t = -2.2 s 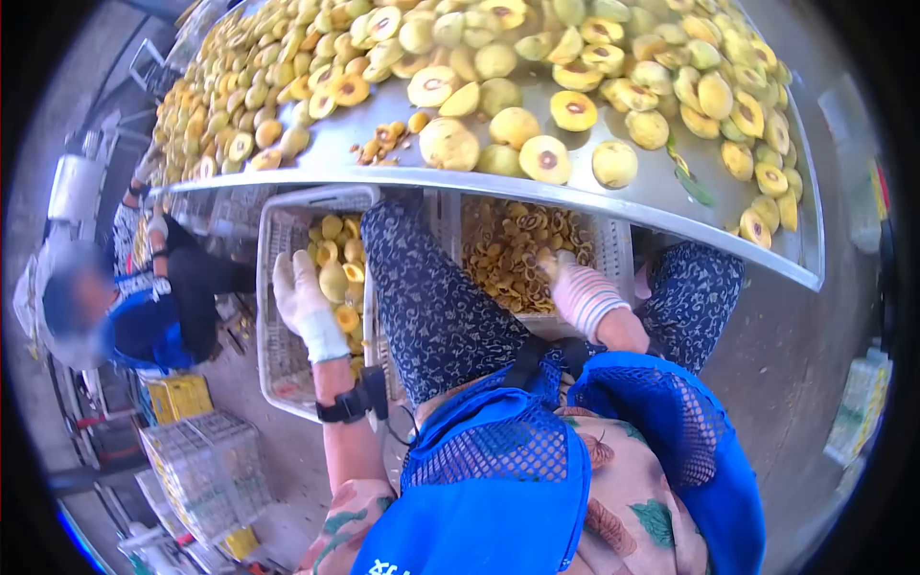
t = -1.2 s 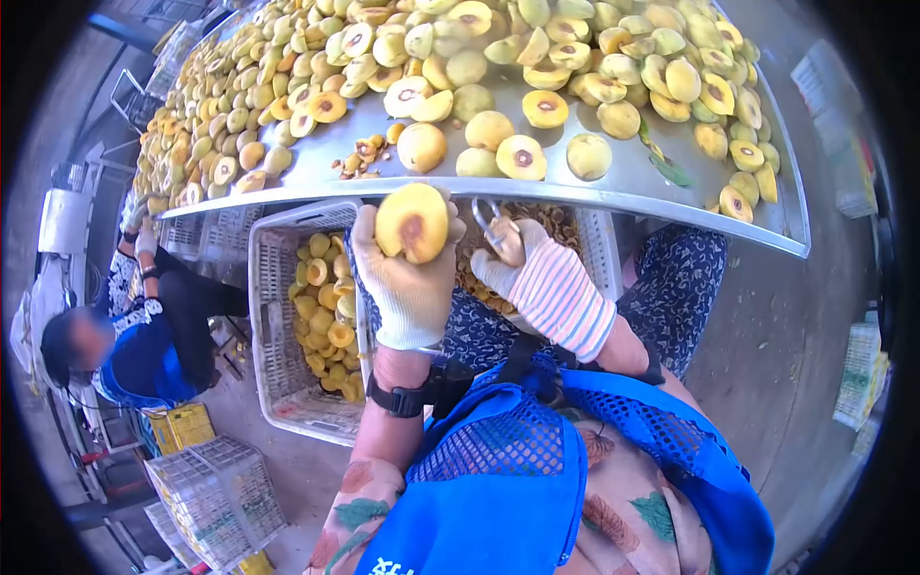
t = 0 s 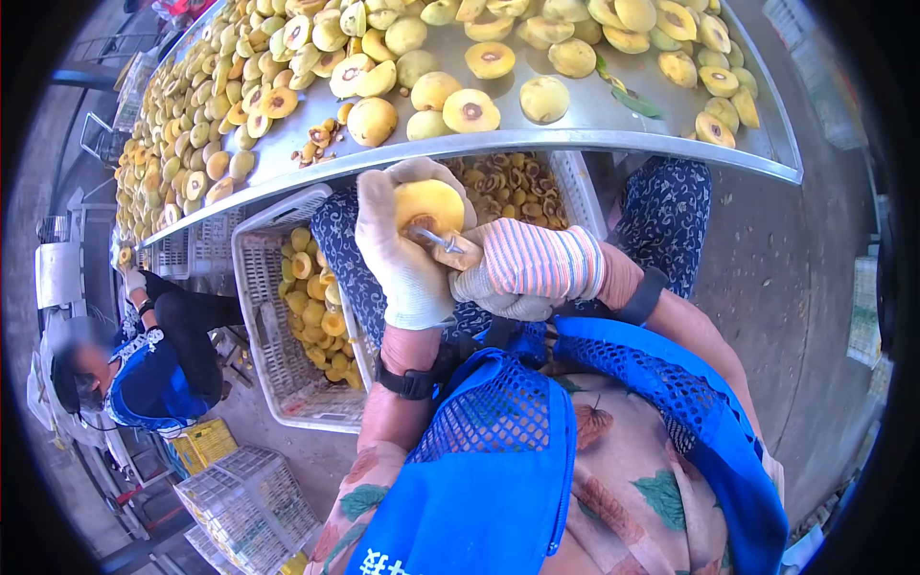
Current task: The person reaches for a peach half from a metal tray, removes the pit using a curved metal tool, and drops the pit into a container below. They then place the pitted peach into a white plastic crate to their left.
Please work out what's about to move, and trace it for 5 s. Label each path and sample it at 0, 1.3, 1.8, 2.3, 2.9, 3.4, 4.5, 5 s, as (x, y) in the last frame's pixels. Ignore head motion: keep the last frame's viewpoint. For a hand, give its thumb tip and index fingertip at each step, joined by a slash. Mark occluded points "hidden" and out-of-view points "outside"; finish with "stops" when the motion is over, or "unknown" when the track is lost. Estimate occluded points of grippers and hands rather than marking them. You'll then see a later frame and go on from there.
curved metal pitting tool with wooden handle: (448, 247) (482, 227) (480, 192) (495, 139) (539, 158) (462, 197) (448, 235) (451, 240)
large yellow peach half: (372, 121) (372, 121) (345, 112) (386, 174) (419, 182) (422, 187) (427, 196) (438, 201)
left hand: (364, 180)/(424, 166) (340, 169)/(303, 152) (337, 106)/(345, 95) (328, 216)/(381, 149) (347, 173)/(400, 138) (351, 174)/(397, 140) (383, 172)/(404, 157) (391, 176)/(402, 165)
right hand: (456, 292)/(486, 305) (491, 241)/(492, 231) (467, 221)/(489, 200) (463, 192)/(452, 164) (520, 196)/(510, 180) (466, 212)/(488, 204) (467, 257)/(475, 255) (460, 280)/(467, 267)

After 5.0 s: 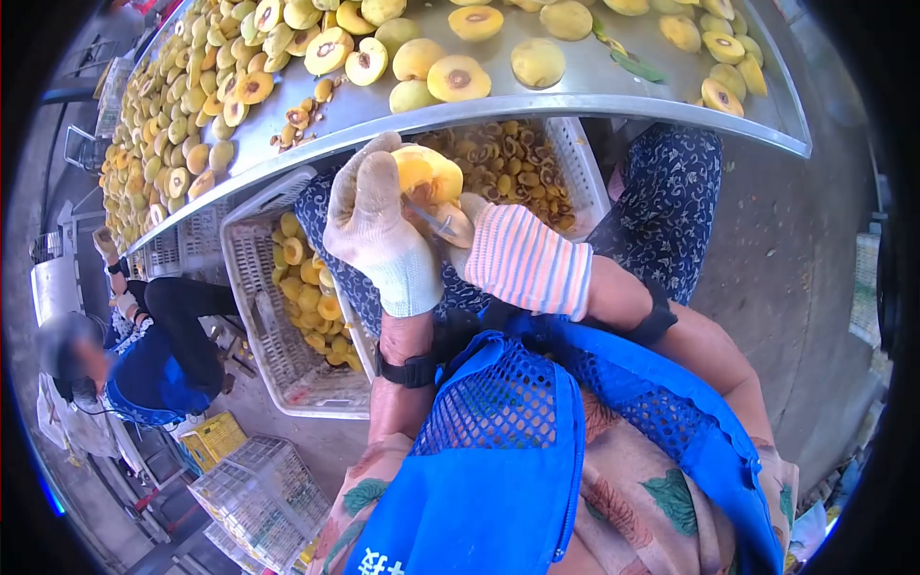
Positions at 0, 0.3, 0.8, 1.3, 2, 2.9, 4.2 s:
curved metal pitting tool with wooden handle: (443, 220) (424, 225) (425, 241) (439, 227) (495, 217) (409, 180) (462, 195)
large yellow peach half: (425, 178) (399, 180) (392, 201) (358, 189) hidden hidden hidden
greenish-yellow peach half: (411, 98) (411, 98) (411, 98) (411, 98) (426, 94) (360, 174) (434, 172)
left hand: (367, 156)/(381, 141) (335, 164)/(355, 150) (337, 185)/(381, 154) (279, 181)/(356, 147) (433, 101)/(394, 79) (285, 181)/(350, 127) (359, 126)/(432, 123)
right hand: (454, 263)/(462, 248) (441, 252)/(447, 243) (440, 299)/(439, 291) (440, 290)/(435, 277) (507, 225)/(509, 218) (413, 216)/(442, 189) (479, 217)/(490, 197)

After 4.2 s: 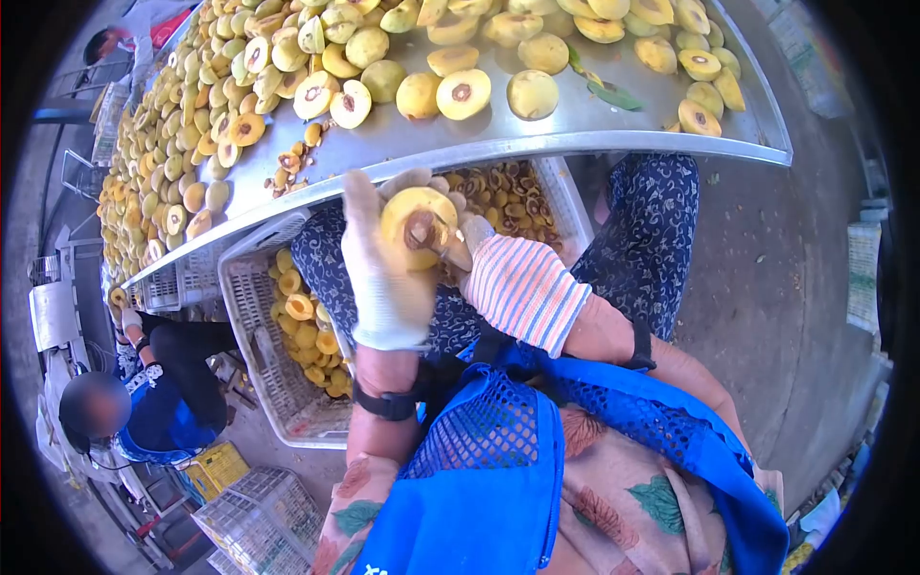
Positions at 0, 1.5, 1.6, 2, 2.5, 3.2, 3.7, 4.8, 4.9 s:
curved metal pitting tool with wooden handle: (447, 241) (471, 225) (488, 234) (487, 269) (469, 195) (418, 250) (425, 255) (440, 294) (452, 300)
greenish-yellow peach half: (418, 227) (336, 265) (285, 296) hidden hidden hidden hidden hidden hidden
yellow peach half: (351, 103) (351, 103) (351, 103) (351, 104) (352, 133) (366, 244) (383, 236) (419, 264) (432, 268)
left hand: (347, 186)/(414, 178) (274, 247)/(321, 226) (245, 278)/(259, 265) (350, 110)/(320, 107) (319, 134)/(351, 109) (295, 256)/(349, 185) (307, 242)/(363, 184) (361, 248)/(405, 223) (382, 252)/(418, 228)
right hand: (463, 262)/(473, 242) (455, 288)/(462, 278) (484, 256)/(483, 242) (495, 275)/(504, 265) (462, 243)/(451, 217) (430, 275)/(449, 250) (448, 281)/(454, 260) (437, 325)/(436, 312) (445, 341)/(439, 333)

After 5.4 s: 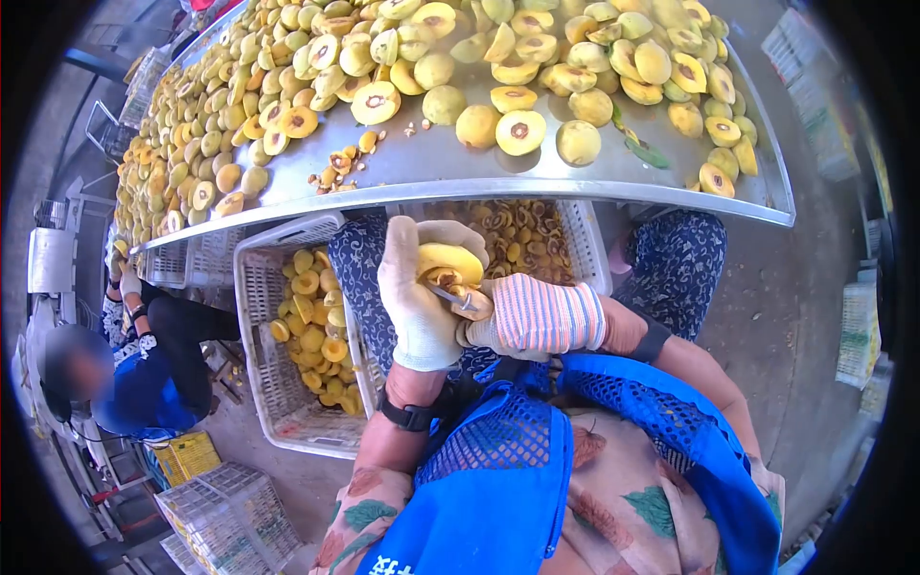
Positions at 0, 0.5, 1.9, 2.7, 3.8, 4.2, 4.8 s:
curved metal pitting tool with wooden handle: (463, 299) (474, 268) (475, 262) (457, 279) (471, 312) (491, 270) (512, 280)
yellow peach half: (448, 269) (368, 260) hidden hidden hidden hidden hidden
large yellow peach half: (375, 102) (375, 102) (427, 248) (437, 251) (460, 266) (350, 266) hidden
left hand: (389, 225)/(460, 236) (313, 245)/(366, 222) (362, 248)/(396, 194) (373, 253)/(395, 210) (389, 256)/(418, 214) (288, 259)/(331, 233) (490, 142)/(490, 99)
right hand: (475, 350)/(474, 340) (481, 314)/(482, 315) (467, 286)/(493, 266) (476, 324)/(483, 316) (475, 369)/(486, 367) (508, 312)/(506, 303) (524, 292)/(528, 285)

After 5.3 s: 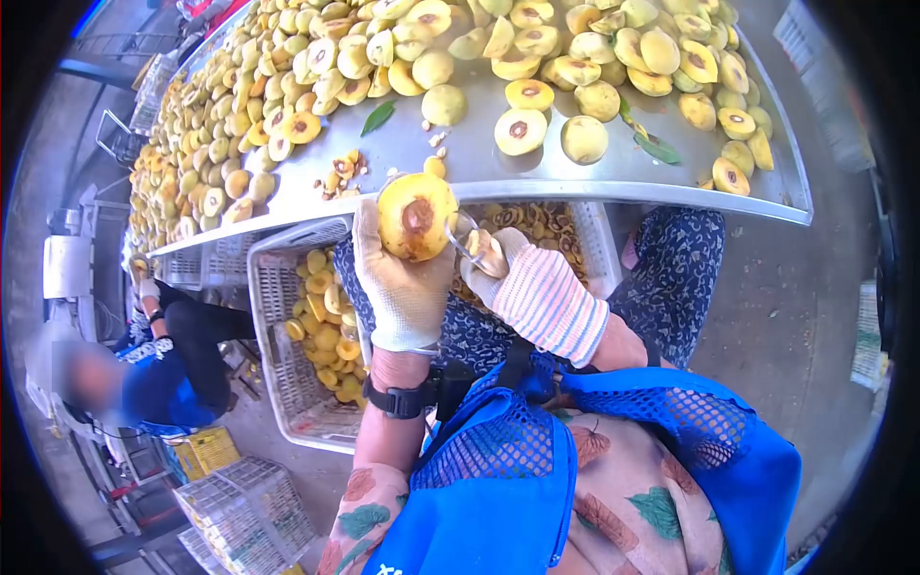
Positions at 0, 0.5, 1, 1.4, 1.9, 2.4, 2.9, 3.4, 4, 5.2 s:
curved metal pitting tool with wooden handle: (477, 246) (491, 270) (459, 269) (469, 261) (470, 292) (482, 304) (456, 309) (504, 296) (547, 227) (486, 279)
orange-yellow peach half: (417, 216) (402, 271) (428, 261) (441, 244) (453, 272) (456, 281) (417, 277) hidden hidden hidden
yellow peach half: (520, 131) (520, 131) (520, 131) (520, 131) (520, 131) (520, 131) (520, 131) (520, 131) (499, 166) (466, 253)
left hand: (398, 205)/(410, 179) (343, 258)/(395, 226) (374, 238)/(416, 214) (413, 226)/(443, 209) (400, 254)/(438, 237) (429, 251)/(435, 242) (344, 257)/(410, 238) (388, 216)/(368, 197) (515, 173)/(503, 132) (405, 239)/(451, 212)
right hand: (476, 283)/(479, 270) (478, 319)/(491, 289) (468, 277)/(484, 261) (459, 283)/(464, 269) (477, 328)/(479, 319) (471, 343)/(481, 352) (454, 350)/(460, 349) (521, 313)/(517, 305) (532, 253)/(536, 246) (495, 289)/(502, 281)

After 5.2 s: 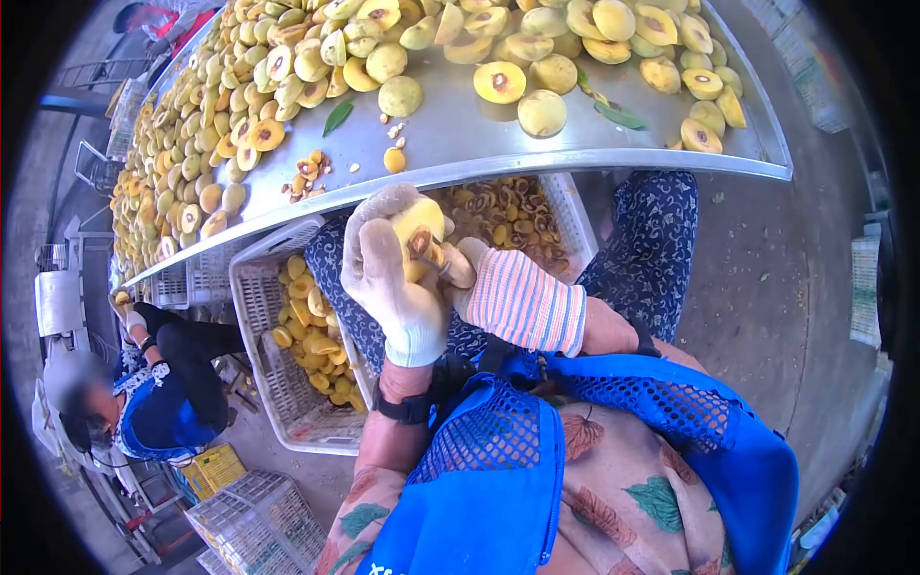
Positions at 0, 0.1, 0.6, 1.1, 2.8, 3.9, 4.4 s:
curved metal pitting tool with wooden handle: (450, 262) (449, 265) (468, 303) (403, 325) (416, 231) (431, 266) (441, 296)
yellow peach half: (418, 234) (424, 237) (436, 271) (350, 285) hidden hidden hidden
greenish-yellow peach half: (400, 96) (400, 96) (400, 96) (400, 96) (369, 225) (404, 234) (420, 254)
left hand: (351, 225)/(400, 196) (359, 215)/(406, 199) (400, 247)/(419, 241) (267, 274)/(347, 261) (317, 241)/(347, 192) (333, 224)/(387, 197) (352, 244)/(402, 217)
right hand: (460, 271)/(467, 262) (459, 276)/(463, 267) (455, 342)/(446, 339) (414, 351)/(415, 338) (414, 275)/(419, 256) (495, 327)/(494, 307) (446, 310)/(471, 326)

